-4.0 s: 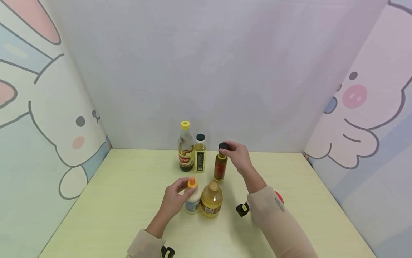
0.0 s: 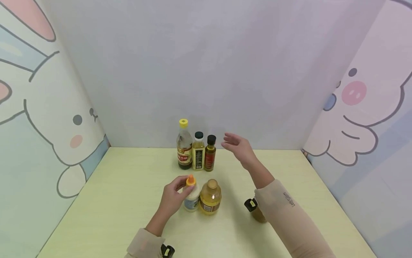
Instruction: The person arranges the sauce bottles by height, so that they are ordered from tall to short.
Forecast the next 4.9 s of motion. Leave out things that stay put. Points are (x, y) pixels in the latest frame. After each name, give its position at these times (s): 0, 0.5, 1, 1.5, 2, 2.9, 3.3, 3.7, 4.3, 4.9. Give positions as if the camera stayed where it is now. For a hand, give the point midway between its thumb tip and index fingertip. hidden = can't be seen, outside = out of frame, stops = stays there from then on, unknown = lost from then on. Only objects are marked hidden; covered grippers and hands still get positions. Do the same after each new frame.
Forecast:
white squeeze bottle with orange cap: (191, 195) (191, 195) (191, 195) (191, 195) (191, 195) (191, 195) (191, 195) (189, 192) (188, 174) (196, 160)
left hand: (192, 184) (192, 184) (192, 184) (192, 184) (192, 183) (191, 183) (190, 183) (187, 178) (187, 159) (197, 144)
right hand: (223, 139) (232, 143) (241, 150) (247, 156) (258, 170) (268, 193) (268, 198) stops

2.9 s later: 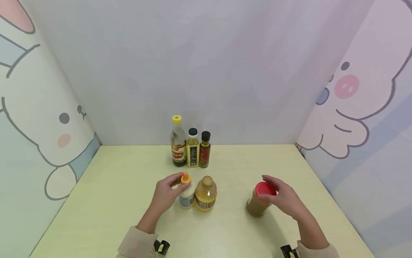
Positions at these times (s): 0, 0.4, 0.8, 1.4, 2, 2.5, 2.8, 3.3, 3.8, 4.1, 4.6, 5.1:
white squeeze bottle with orange cap: (186, 193) (186, 192) (184, 190) (183, 172) (191, 158) (204, 153) (210, 153) (216, 151) (219, 152) stops
left hand: (186, 181) (185, 181) (182, 176) (181, 157) (191, 141) (206, 136) (214, 135) (219, 136) (222, 139) (223, 142) stops

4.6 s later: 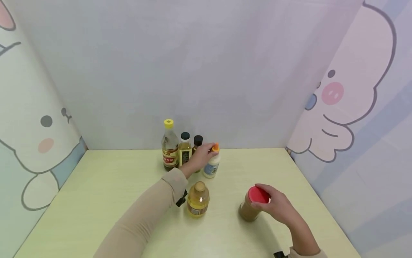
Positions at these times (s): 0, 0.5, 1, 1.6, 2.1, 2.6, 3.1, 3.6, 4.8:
left hand: (217, 148) (215, 147) (215, 147) (212, 149) (208, 154) (204, 158) (201, 165) (200, 175) (202, 191)

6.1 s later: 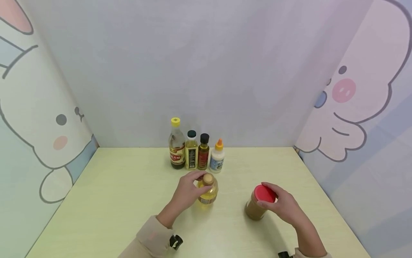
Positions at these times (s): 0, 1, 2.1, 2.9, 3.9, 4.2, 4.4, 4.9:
round bottle of yellow oil with gold cap: (207, 190) (223, 181) (231, 169) (234, 164) (234, 160) stops
left hand: (211, 183) (228, 173) (237, 161) (240, 155) (240, 151) stops

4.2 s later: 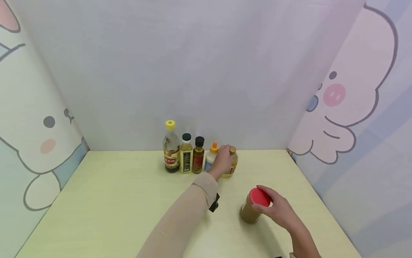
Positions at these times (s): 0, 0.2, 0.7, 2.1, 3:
brown sauce jar with red lid: (255, 206) (255, 206) (255, 205) (250, 174) (244, 166)
right hand: (257, 199) (256, 200) (256, 198) (253, 166) (247, 157)

